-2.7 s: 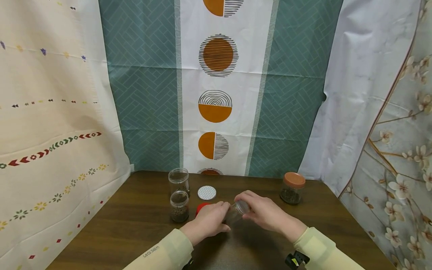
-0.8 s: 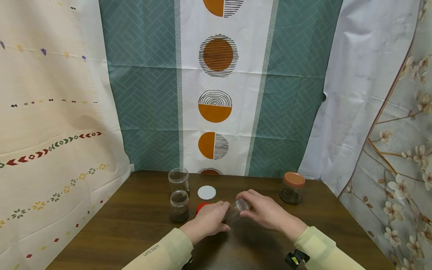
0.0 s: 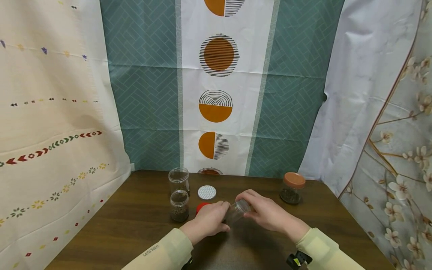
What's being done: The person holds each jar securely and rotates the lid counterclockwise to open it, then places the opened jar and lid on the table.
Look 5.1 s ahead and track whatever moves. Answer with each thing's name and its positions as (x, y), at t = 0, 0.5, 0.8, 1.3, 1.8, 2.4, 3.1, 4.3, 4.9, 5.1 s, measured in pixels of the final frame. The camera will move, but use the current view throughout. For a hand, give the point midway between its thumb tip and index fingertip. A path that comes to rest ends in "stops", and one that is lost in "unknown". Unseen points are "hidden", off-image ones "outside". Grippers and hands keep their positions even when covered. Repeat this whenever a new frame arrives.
small clear jar: (234, 213) (234, 213) (234, 213) (234, 212) (235, 211) (233, 199) (232, 189) (235, 184) stops
small clear lid: (243, 205) (243, 206) (244, 206) (247, 203) (253, 198) (257, 195) (258, 194) (256, 191) (256, 194) (256, 195)
left hand: (227, 222) (227, 222) (227, 222) (227, 222) (229, 219) (230, 207) (230, 197) (234, 189) stops
right hand: (238, 209) (239, 210) (241, 211) (242, 208) (248, 201) (251, 198) (251, 195) (251, 193) (252, 197) (252, 198)

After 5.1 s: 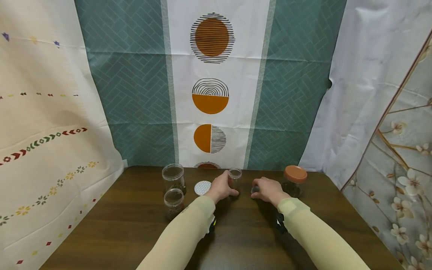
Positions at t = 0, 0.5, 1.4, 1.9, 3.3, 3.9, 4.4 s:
left hand: (233, 187) (233, 187) (233, 187) (230, 181) (241, 182) (252, 185) (255, 187)
right hand: (251, 193) (251, 194) (251, 194) (250, 190) (269, 179) (280, 177) (282, 179)

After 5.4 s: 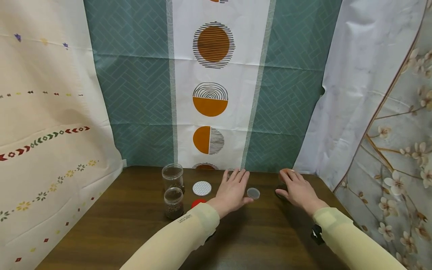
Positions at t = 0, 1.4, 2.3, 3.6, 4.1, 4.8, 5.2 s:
wide clear jar with dark contents: (281, 191) (268, 203) (254, 212) (247, 217) (247, 216) (243, 218) (237, 216)
orange lid: (283, 175) (271, 185) (258, 192) (244, 198) (245, 199) (243, 200) (241, 199)
left hand: (248, 187) (240, 193) (229, 201) (223, 204) (222, 206) unknown
right hand: (277, 182) (264, 196) (249, 204) (237, 197) (238, 202) (235, 202) (232, 199)

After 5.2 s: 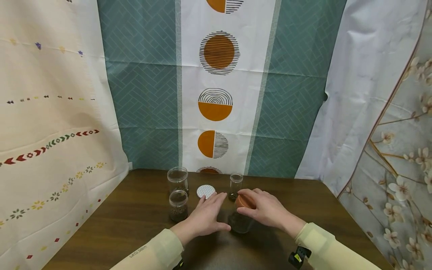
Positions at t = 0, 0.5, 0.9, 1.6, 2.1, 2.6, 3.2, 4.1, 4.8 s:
wide clear jar with dark contents: (241, 220) (234, 218) stops
orange lid: (245, 202) (244, 203) (244, 206) (243, 205) (243, 207) (242, 206) (239, 206) (240, 207) (242, 210)
left hand: (227, 211) (229, 213) (232, 215) (231, 218) stops

